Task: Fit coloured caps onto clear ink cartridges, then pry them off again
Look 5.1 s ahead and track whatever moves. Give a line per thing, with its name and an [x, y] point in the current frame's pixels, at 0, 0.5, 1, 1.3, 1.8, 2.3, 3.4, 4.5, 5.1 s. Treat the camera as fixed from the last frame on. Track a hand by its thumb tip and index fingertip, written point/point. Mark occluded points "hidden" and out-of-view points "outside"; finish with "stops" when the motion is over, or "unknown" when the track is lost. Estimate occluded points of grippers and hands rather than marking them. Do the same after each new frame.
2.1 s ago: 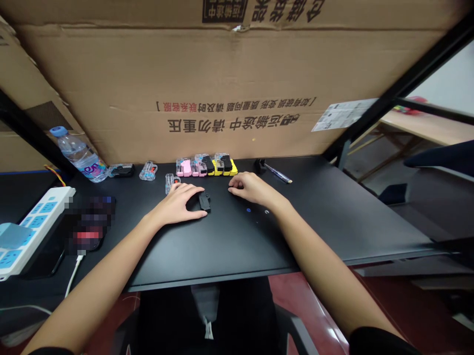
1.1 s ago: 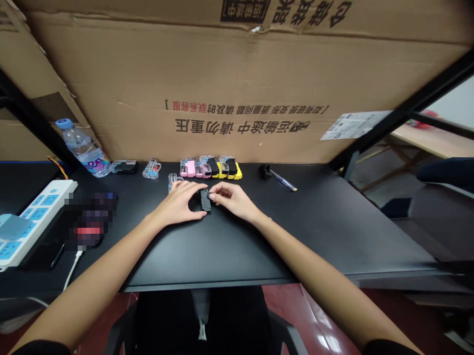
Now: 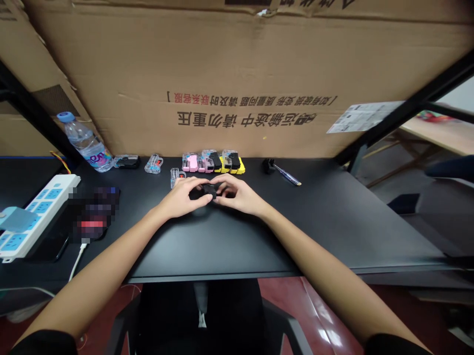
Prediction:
left hand: [211, 197]/[212, 184] [210, 203]/[211, 177] [210, 207]/[210, 185] [210, 207]/[210, 185] [210, 210]/[210, 185] [211, 204]/[210, 185] [210, 207]/[213, 184] stops
right hand: [215, 199]/[211, 185] [210, 193]/[209, 184] [252, 157]/[252, 181] [227, 172]/[234, 192] [232, 181]/[235, 185] [232, 191]/[233, 193] [213, 197]/[214, 195] [208, 198]/[211, 190] [208, 198]/[212, 191]

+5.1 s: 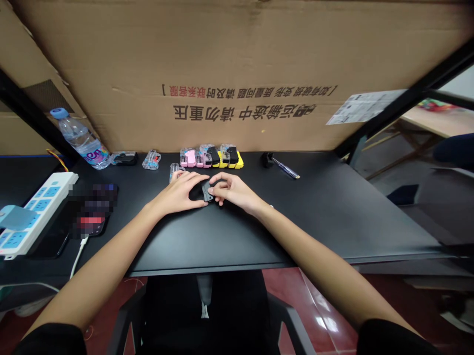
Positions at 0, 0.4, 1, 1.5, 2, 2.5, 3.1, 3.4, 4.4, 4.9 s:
black plastic cap: [204, 191] [210, 191] [209, 189] [211, 192] [208, 194] [209, 190] [214, 177] [218, 180] stops
clear ink cartridge: [176, 172] [179, 177] [185, 186] [187, 190] [189, 190] [190, 190] [194, 180] [194, 177] [202, 179] [202, 180]
left hand: [207, 204]/[211, 178] [176, 166]/[180, 160] [186, 184]/[184, 179] [186, 188]/[188, 178] [193, 189]/[190, 179] [195, 195]/[189, 192] [198, 186]/[193, 185] [198, 183]/[195, 180] [209, 189]/[206, 185] [209, 190]/[204, 186]
right hand: [206, 192]/[210, 186] [210, 187]/[209, 186] [216, 185]/[209, 185] [212, 195]/[201, 187] [207, 199]/[203, 191] [211, 193]/[204, 186] [218, 178]/[215, 172] [219, 170]/[220, 177] [212, 175]/[213, 175] [211, 180]/[208, 168]

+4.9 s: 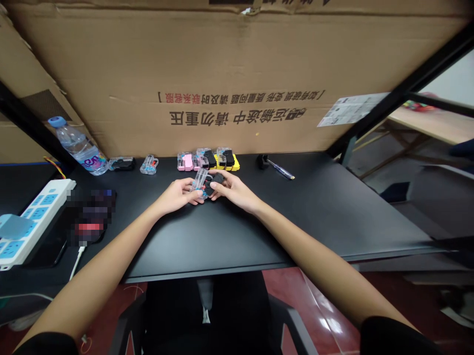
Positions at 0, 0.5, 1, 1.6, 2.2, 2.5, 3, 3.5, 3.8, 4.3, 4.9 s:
left hand: [207, 194]/[203, 189] [207, 193]/[203, 190] [208, 192]/[204, 190] [206, 191]/[202, 187] [207, 192]/[204, 188] [209, 194]/[206, 187] [209, 193]/[206, 187] [208, 192]/[205, 188] [206, 192]/[204, 190] [208, 192]/[206, 186] [202, 183]/[203, 179]

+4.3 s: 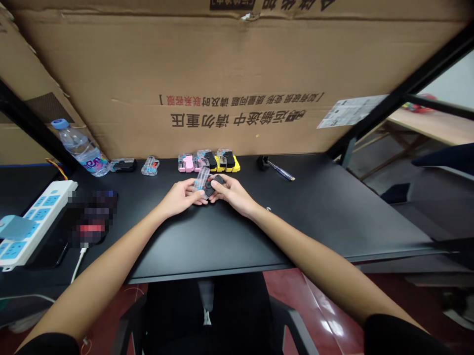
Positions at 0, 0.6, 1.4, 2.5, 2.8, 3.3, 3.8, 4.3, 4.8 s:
black plastic cap: [214, 184] [212, 183] [215, 187] [211, 182] [207, 183] [210, 173] [211, 171] [187, 166] [179, 163]
clear ink cartridge: [201, 182] [199, 179] [203, 181] [202, 185] [199, 188] [202, 173] [200, 166] [178, 161] [172, 160]
left hand: [209, 193]/[206, 187] [203, 184]/[204, 180] [206, 187]/[208, 184] [202, 182]/[199, 184] [199, 177]/[195, 184] [202, 182]/[198, 185] [198, 176]/[196, 184] [187, 169]/[182, 180] [180, 163]/[177, 176]
right hand: [210, 182]/[209, 180] [208, 194]/[210, 178] [209, 194]/[213, 183] [214, 175]/[215, 186] [208, 185]/[216, 195] [213, 176]/[216, 187] [213, 175]/[220, 190] [253, 157]/[252, 152] [248, 167]/[246, 167]

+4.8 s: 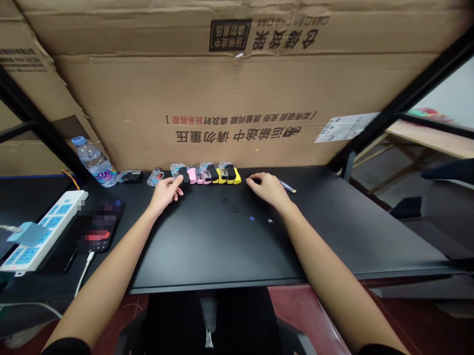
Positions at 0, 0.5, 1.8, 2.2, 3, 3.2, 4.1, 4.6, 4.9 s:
black plastic cap: [183, 175] [190, 171] [196, 172] stops
clear ink cartridge: [176, 172] [183, 169] [188, 171] stops
black plastic cap: [256, 179] [255, 180] [253, 182] [254, 180] [237, 186] [238, 187] [233, 191] [208, 200] [198, 192]
left hand: [184, 174]/[181, 186] [187, 170]/[186, 183] [191, 172]/[184, 186] [198, 186]/[195, 193] [204, 193]/[210, 181] [201, 192]/[207, 186] [181, 193]/[178, 191] [210, 208]/[209, 198] [202, 195]/[201, 186]
right hand: [249, 179]/[247, 179] [247, 182]/[246, 183] [246, 183]/[245, 184] [249, 178]/[248, 185] [231, 185]/[229, 187] [233, 184]/[229, 185] [227, 190]/[221, 183] [213, 205]/[209, 192] [230, 190]/[229, 191]

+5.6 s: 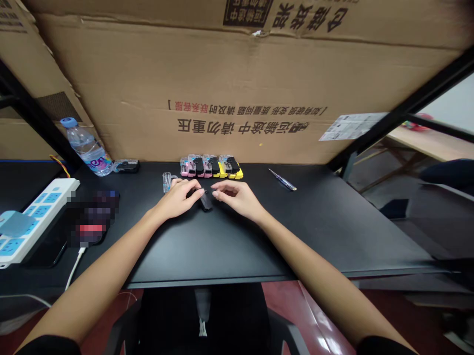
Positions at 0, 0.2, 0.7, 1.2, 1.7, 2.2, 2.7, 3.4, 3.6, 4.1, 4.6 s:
small black ring: [236, 204] [236, 204] [236, 204] [236, 204] [236, 204] [236, 204] [236, 204] [236, 204] [236, 204] [232, 202] [222, 193]
left hand: [203, 190]/[199, 195] [203, 190]/[199, 197] [205, 192]/[201, 198] [207, 194]/[202, 200] [207, 193]/[202, 199] [207, 194]/[204, 199] [208, 195]/[205, 200] [204, 189]/[200, 196] [201, 188]/[198, 193] [204, 198]/[206, 190] [212, 217]/[207, 199]
right hand: [212, 193]/[210, 190] [208, 196]/[209, 196] [208, 196]/[208, 186] [208, 197]/[210, 186] [207, 198]/[212, 189] [208, 197]/[216, 193] [206, 198]/[217, 193] [224, 183]/[226, 181] [235, 196]/[238, 190] [225, 201]/[230, 199] [219, 192]/[221, 191]

